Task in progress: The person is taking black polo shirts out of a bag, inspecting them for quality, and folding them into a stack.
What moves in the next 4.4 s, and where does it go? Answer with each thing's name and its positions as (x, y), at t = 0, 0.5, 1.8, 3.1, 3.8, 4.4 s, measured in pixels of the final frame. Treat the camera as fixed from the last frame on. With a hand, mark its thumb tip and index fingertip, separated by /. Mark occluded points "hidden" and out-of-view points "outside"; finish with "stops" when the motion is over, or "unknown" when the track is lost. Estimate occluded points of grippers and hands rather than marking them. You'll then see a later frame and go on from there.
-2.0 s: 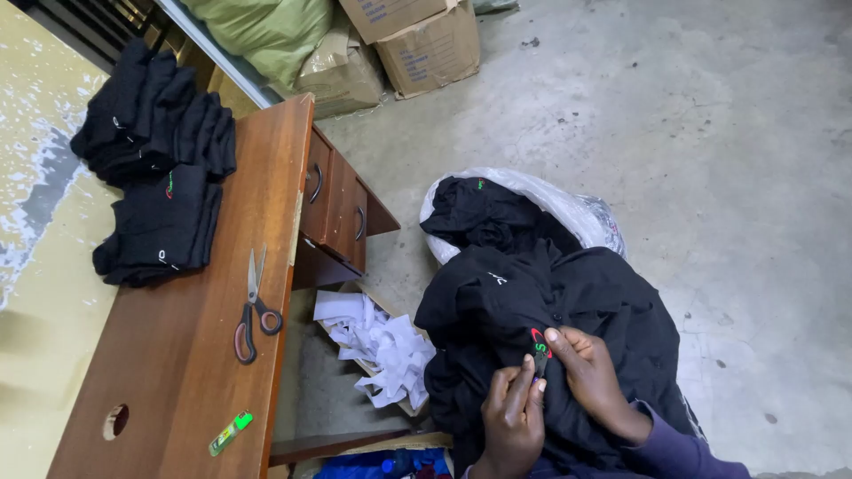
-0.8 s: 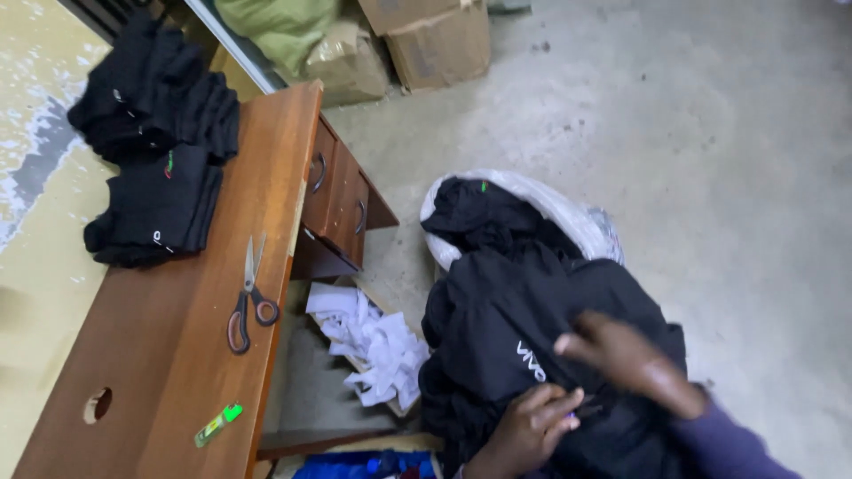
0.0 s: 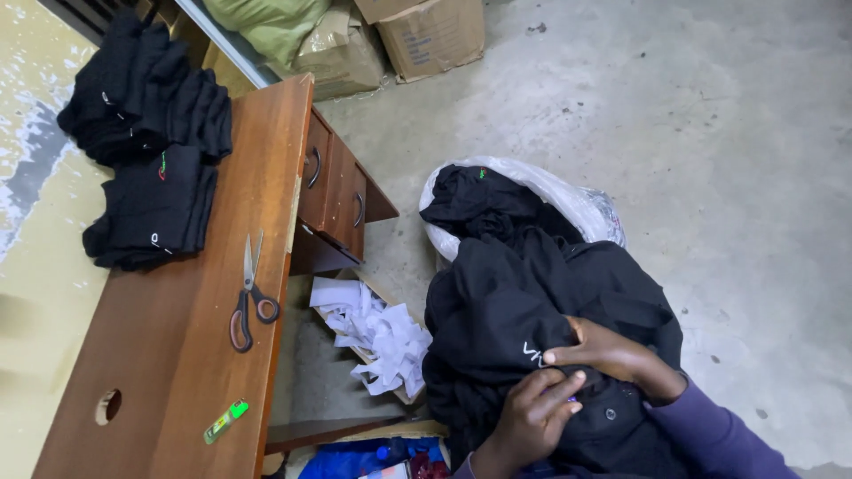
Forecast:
purple thread snips: (571, 398) (565, 393) (510, 351) (512, 357) (528, 361) (511, 352)
left hand: (577, 401)/(580, 376) (571, 394)/(578, 367) (514, 357)/(525, 338) (520, 362)/(523, 340) (529, 360)/(536, 350) (520, 351)/(524, 334)
right hand: (542, 358)/(533, 341) (549, 310)/(549, 286) (563, 332)/(551, 306) (565, 332)/(550, 312) (566, 333)/(552, 308) (555, 352)/(553, 317)

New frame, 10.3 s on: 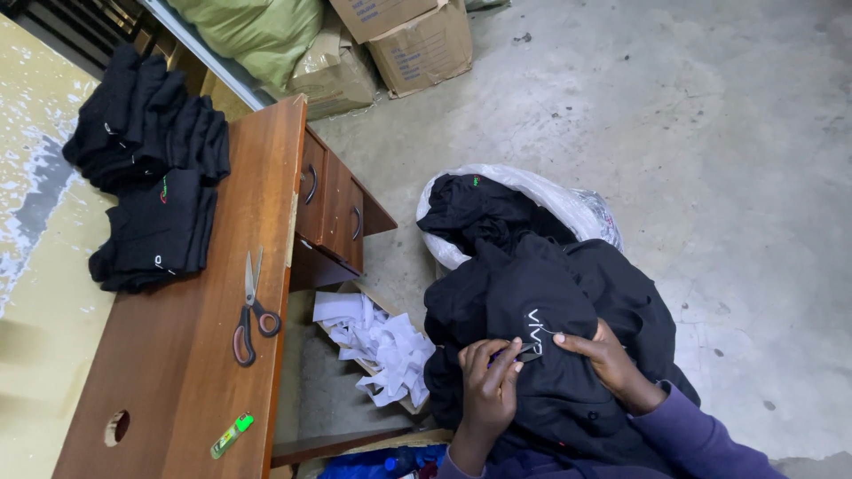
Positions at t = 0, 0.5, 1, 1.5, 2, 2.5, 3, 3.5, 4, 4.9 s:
black polo shirt: (549, 346) (547, 347) (547, 347) (548, 346) (553, 347) (552, 346) (553, 346) (551, 348) (548, 364) (560, 348)
purple thread snips: (516, 354) (518, 353) (512, 355) (513, 356) (518, 357) (519, 351) (517, 353) (509, 355) (474, 333) (428, 305)
left hand: (516, 362)/(521, 340) (517, 360)/(521, 339) (513, 360)/(521, 342) (516, 362)/(524, 344) (522, 360)/(529, 344) (518, 352)/(528, 342) (520, 354)/(532, 344) (508, 355)/(511, 333) (509, 360)/(518, 336) (452, 295)/(440, 280)
right hand: (553, 337)/(546, 314) (553, 336)/(546, 309) (553, 338)/(546, 313) (547, 342)/(545, 310) (550, 340)/(546, 308) (549, 340)/(546, 314) (551, 340)/(548, 312) (549, 344)/(547, 310) (560, 360)/(597, 321) (602, 317)/(618, 315)

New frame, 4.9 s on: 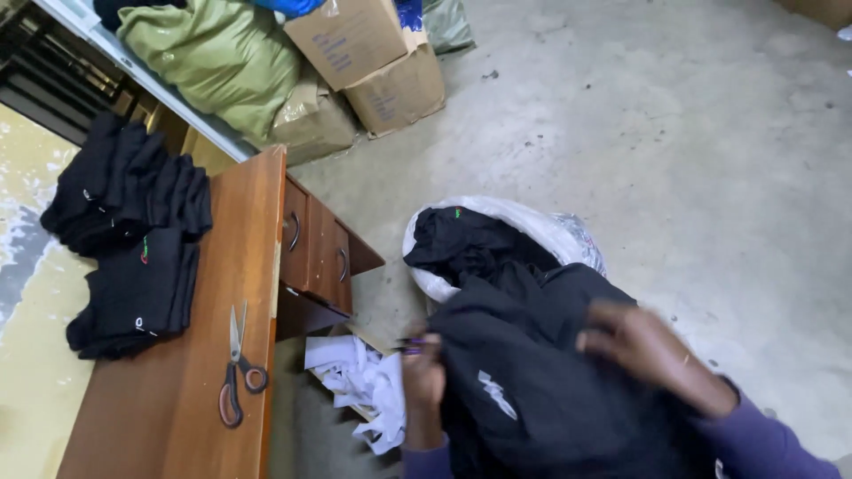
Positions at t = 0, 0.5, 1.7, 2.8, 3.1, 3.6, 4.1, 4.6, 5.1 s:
black polo shirt: (539, 379) (529, 374) (521, 329) (560, 372) stops
black polo shirt: (466, 242) (466, 242) (466, 242) (466, 242) (466, 242) (466, 242) (466, 242) (456, 243) (450, 257)
purple thread snips: (413, 346) (392, 418) (435, 306) (349, 288) (354, 361) (389, 321) (419, 287) (445, 256) (447, 297)
white plastic bag: (506, 246) (506, 246) (506, 246) (461, 224) (481, 264) (469, 251) (459, 239) (456, 227) (451, 244)
left hand: (435, 334)/(423, 320) (399, 431)/(405, 421) (446, 309)/(452, 310) (368, 280)/(362, 281) (371, 351)/(361, 348) (377, 335)/(377, 338) (442, 285)/(449, 282) (444, 256)/(443, 253) (456, 292)/(455, 291)
right hand: (578, 343)/(593, 339) (621, 403)/(595, 414) (541, 376)/(510, 362) (545, 181)/(548, 170) (627, 264)/(624, 251) (567, 212)/(584, 208) (497, 236)/(492, 231) (521, 226)/(521, 226) (534, 238)/(530, 243)

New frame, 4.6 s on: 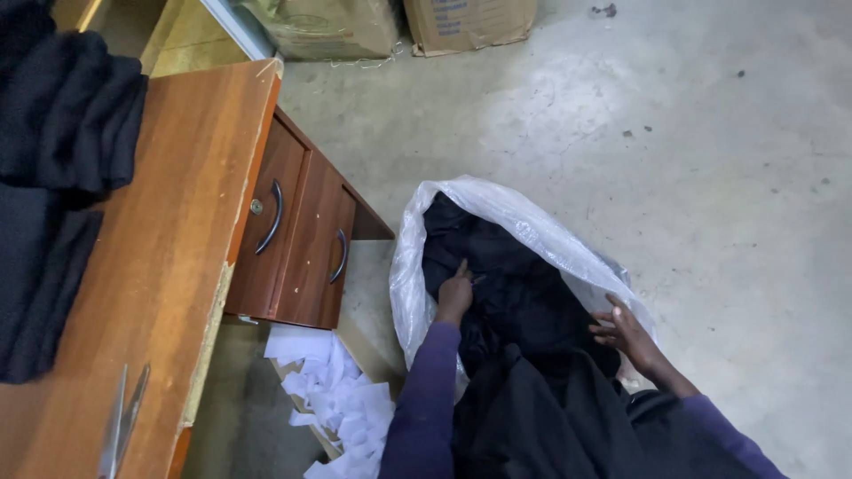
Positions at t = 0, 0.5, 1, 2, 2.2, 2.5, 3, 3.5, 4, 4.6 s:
black polo shirt: (503, 290) (503, 372) outside hidden hidden hidden hidden hidden hidden hidden
purple thread snips: (475, 281) (468, 369) (429, 456) outside outside outside outside hidden hidden outside
white plastic bag: (519, 286) (510, 332) outside stops
left hand: (474, 281)/(473, 273) (484, 370)/(482, 361) (421, 352)/(422, 348) outside outside outside outside outside outside outside
right hand: (617, 308)/(607, 293) (639, 347)/(622, 340) outside outside outside outside outside outside outside outside

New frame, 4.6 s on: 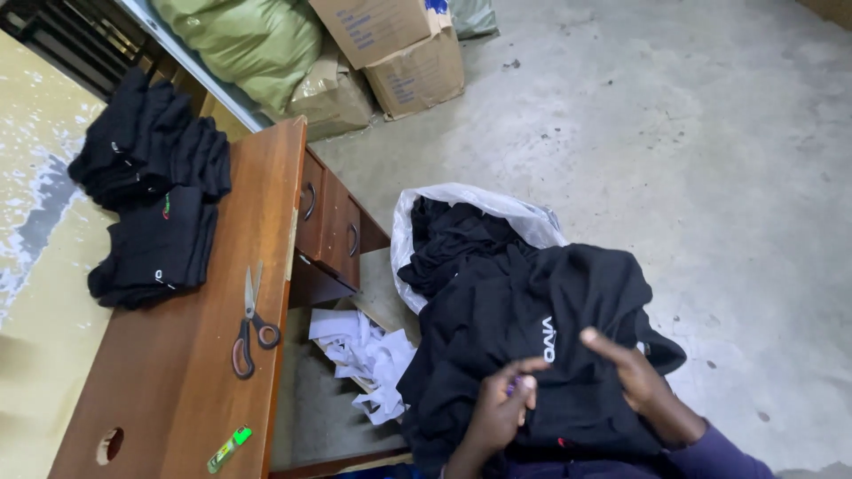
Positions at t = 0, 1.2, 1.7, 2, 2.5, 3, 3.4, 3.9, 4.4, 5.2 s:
purple thread snips: (513, 386) (552, 419) (561, 436) (527, 401) (547, 402) (543, 424) (523, 388) (526, 390) (520, 392) (524, 377)
left hand: (532, 377)/(548, 365) (574, 425)/(594, 414) (580, 441)/(593, 429) (554, 407)/(558, 382) (560, 397)/(557, 360) (567, 439)/(572, 401) (534, 389)/(526, 365) (537, 393)/(531, 367) (536, 393)/(531, 371) (533, 375)/(525, 358)
right hand: (585, 335)/(560, 345) (603, 353)/(572, 385) (568, 380)/(573, 331) (607, 377)/(593, 354) (574, 351)/(565, 337) (561, 379)/(562, 352) (560, 374)/(566, 341) (562, 374)/(560, 345) (559, 379)/(555, 353) (560, 382)/(555, 355)

